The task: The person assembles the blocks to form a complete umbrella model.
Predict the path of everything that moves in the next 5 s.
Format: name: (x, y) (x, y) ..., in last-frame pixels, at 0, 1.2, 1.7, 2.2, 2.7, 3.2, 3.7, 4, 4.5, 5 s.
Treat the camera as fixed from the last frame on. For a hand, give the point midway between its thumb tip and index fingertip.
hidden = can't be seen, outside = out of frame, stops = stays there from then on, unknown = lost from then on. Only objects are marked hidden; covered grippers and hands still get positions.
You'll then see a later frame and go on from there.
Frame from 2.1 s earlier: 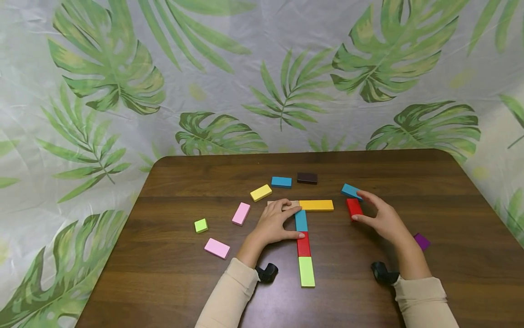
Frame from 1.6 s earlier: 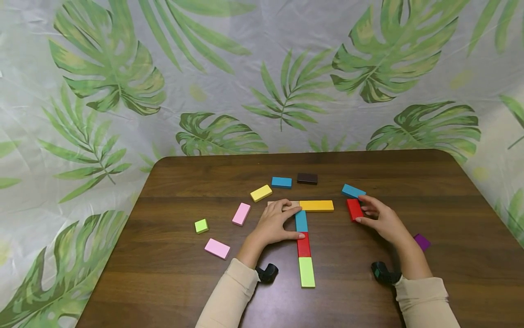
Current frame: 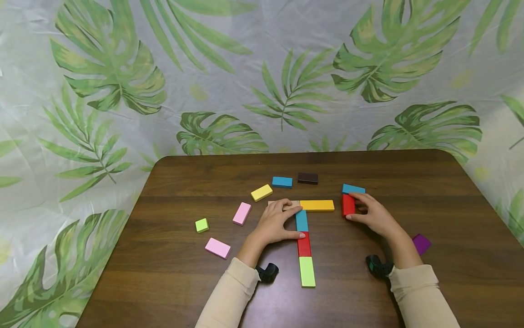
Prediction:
red block: (349, 205) (339, 201) stops
right hand: (350, 203) (342, 198) (340, 198) (340, 197) (344, 190) (351, 187) (355, 188) (358, 189) (360, 190) (358, 186)

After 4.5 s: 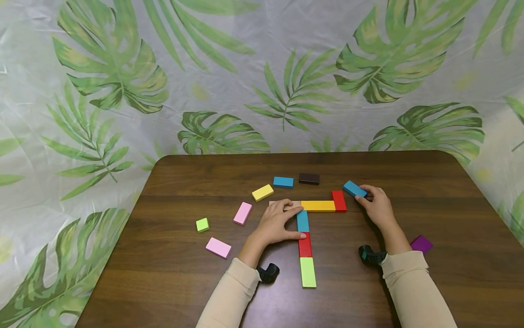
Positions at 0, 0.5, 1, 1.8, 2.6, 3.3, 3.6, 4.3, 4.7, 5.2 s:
blue block: (355, 190) (353, 186) (347, 182) (337, 180) (332, 181) (330, 183) (330, 183) (326, 181) stops
right hand: (361, 191) (359, 187) (353, 183) (344, 181) (338, 181) (337, 182) (339, 182) (337, 180) (329, 176) (322, 175)

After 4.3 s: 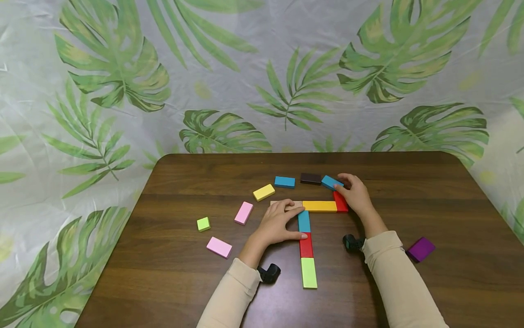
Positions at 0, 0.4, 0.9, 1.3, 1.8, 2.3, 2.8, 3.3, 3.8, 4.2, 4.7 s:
right hand: (339, 180) (331, 177) (324, 175) (321, 176) (319, 176) (318, 175) (319, 173) (320, 172) (320, 172) (321, 169) (323, 167)

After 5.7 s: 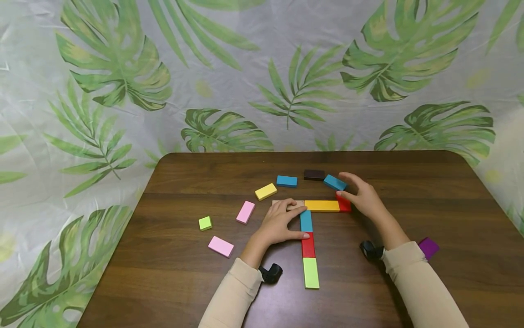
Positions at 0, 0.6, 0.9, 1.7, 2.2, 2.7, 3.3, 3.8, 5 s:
pink block: (246, 211) (246, 211) (246, 211) (246, 211) (246, 211) (246, 211) (246, 211) (246, 211) (258, 213)
left hand: (310, 220) (311, 220) (311, 218) (299, 205) (281, 202) (265, 202) (257, 205) (254, 209) (263, 211)

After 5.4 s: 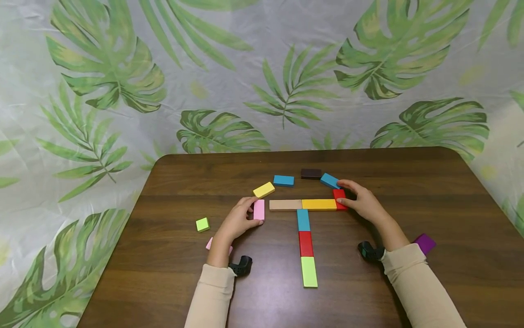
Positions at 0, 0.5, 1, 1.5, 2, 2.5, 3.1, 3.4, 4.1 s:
pink block: (259, 210) (261, 205) (262, 202) stops
left hand: (264, 208) (266, 205) (265, 201) (268, 201) (269, 202) (266, 193) (260, 185) stops

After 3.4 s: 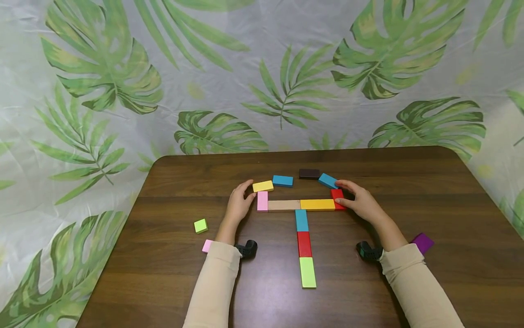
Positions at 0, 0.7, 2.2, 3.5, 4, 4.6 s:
left hand: (258, 186) (258, 187) (265, 183) (265, 185) (263, 191) (266, 202)

